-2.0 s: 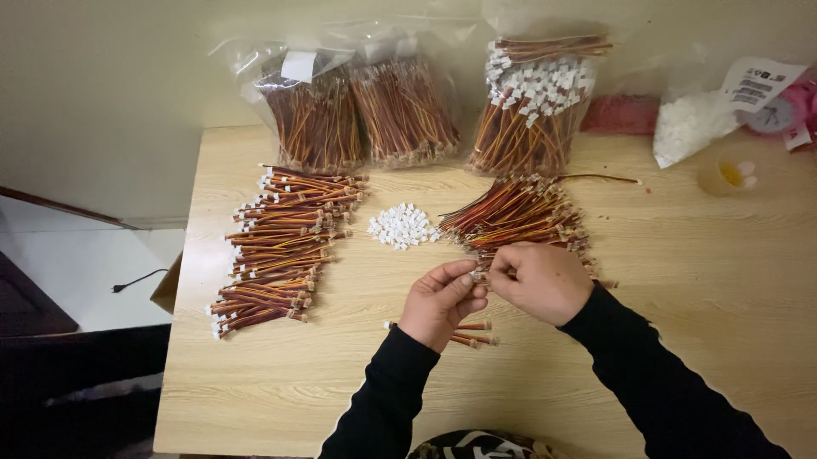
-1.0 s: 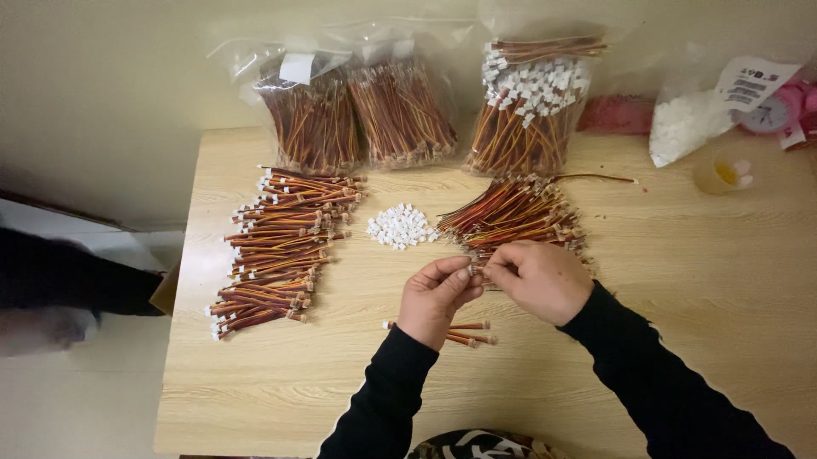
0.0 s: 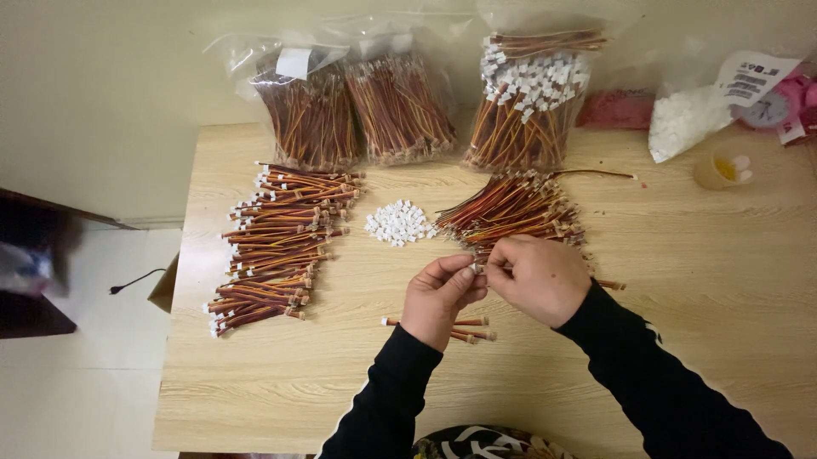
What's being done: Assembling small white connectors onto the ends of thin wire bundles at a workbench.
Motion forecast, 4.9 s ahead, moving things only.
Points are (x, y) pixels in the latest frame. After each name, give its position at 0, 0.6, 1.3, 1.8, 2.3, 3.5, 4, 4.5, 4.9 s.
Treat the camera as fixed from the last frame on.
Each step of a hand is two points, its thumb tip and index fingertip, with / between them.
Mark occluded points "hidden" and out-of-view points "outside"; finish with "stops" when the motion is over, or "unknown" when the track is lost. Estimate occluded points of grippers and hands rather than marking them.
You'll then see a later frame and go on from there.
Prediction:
thin red-orange wire bundle: (549, 277) (549, 278) (544, 281) (550, 278) (545, 274) (539, 277) (532, 273) (519, 280) (454, 328)
small white connector: (475, 268) (475, 269) (475, 270) (475, 269) (473, 266) (473, 274) (468, 272) (464, 281) (446, 294)
left hand: (470, 273)/(472, 261) (467, 272)/(471, 260) (472, 275)/(472, 264) (470, 276)/(473, 263) (467, 271)/(470, 260) (468, 278)/(473, 268) (463, 275)/(469, 266) (459, 286)/(464, 277) (408, 324)/(409, 317)
right hand: (488, 270)/(498, 273) (488, 271)/(498, 274) (492, 271)/(495, 271) (489, 269)/(494, 271) (485, 272)/(490, 273) (486, 275)/(490, 279) (481, 272)/(487, 278) (475, 284)/(481, 287) (549, 313)/(546, 301)

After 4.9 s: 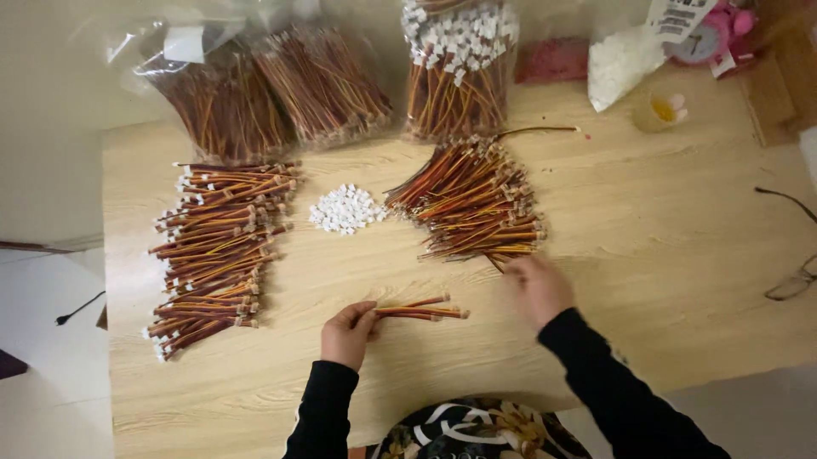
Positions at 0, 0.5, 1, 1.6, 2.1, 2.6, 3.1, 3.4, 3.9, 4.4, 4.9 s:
thin red-orange wire bundle: (419, 311) (428, 310) (437, 315) (432, 314) stops
small white connector: (404, 279) (389, 294) (377, 299) (375, 301) (375, 301) (375, 301) hidden hidden hidden hidden hidden
left hand: (374, 313)/(375, 305) (394, 298)/(391, 285) (426, 304)/(426, 292) (473, 293)/(469, 265) (474, 274)/(478, 266) (468, 271)/(473, 270) (437, 280)/(440, 285) (428, 287)/(433, 290) (446, 284)/(452, 285) (439, 276)/(444, 280) (431, 271)/(436, 273)
right hand: (511, 281)/(507, 270) (509, 271)/(523, 260) (491, 237)/(499, 215) (500, 251)/(503, 248) (487, 255)/(481, 256) (474, 261)/(477, 269) (517, 230)/(519, 247) (527, 220)/(528, 216) (453, 275)/(462, 275) (454, 275)/(459, 274) (443, 274)/(449, 275)

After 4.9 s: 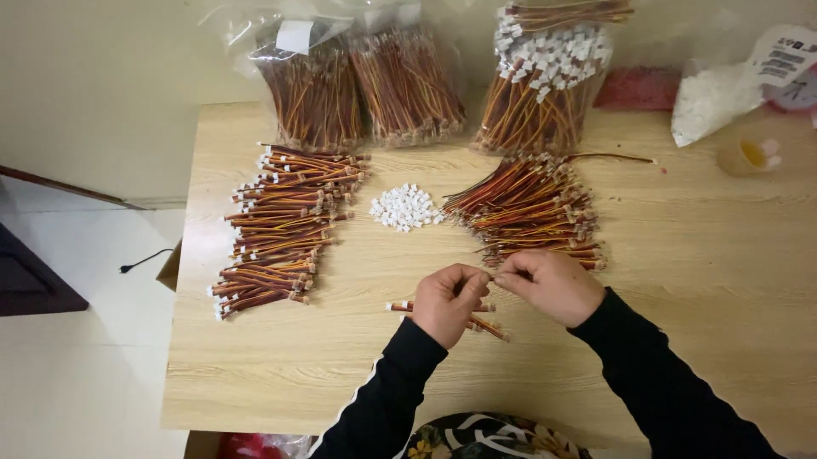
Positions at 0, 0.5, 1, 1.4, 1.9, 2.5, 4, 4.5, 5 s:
thin red-orange wire bundle: (543, 273) (550, 261) (550, 260) (547, 257) (532, 258) (537, 269) (550, 268) stops
left hand: (485, 277)/(489, 280) (441, 231)/(441, 218) (434, 230)/(429, 221) (435, 228)/(431, 226) (458, 253)/(464, 248) (455, 268)/(463, 259) stops
right hand: (498, 282)/(503, 284) (509, 268)/(511, 274) (510, 269)/(510, 274) (504, 265)/(504, 270) (480, 258)/(486, 266) (485, 270)/(493, 279) stops

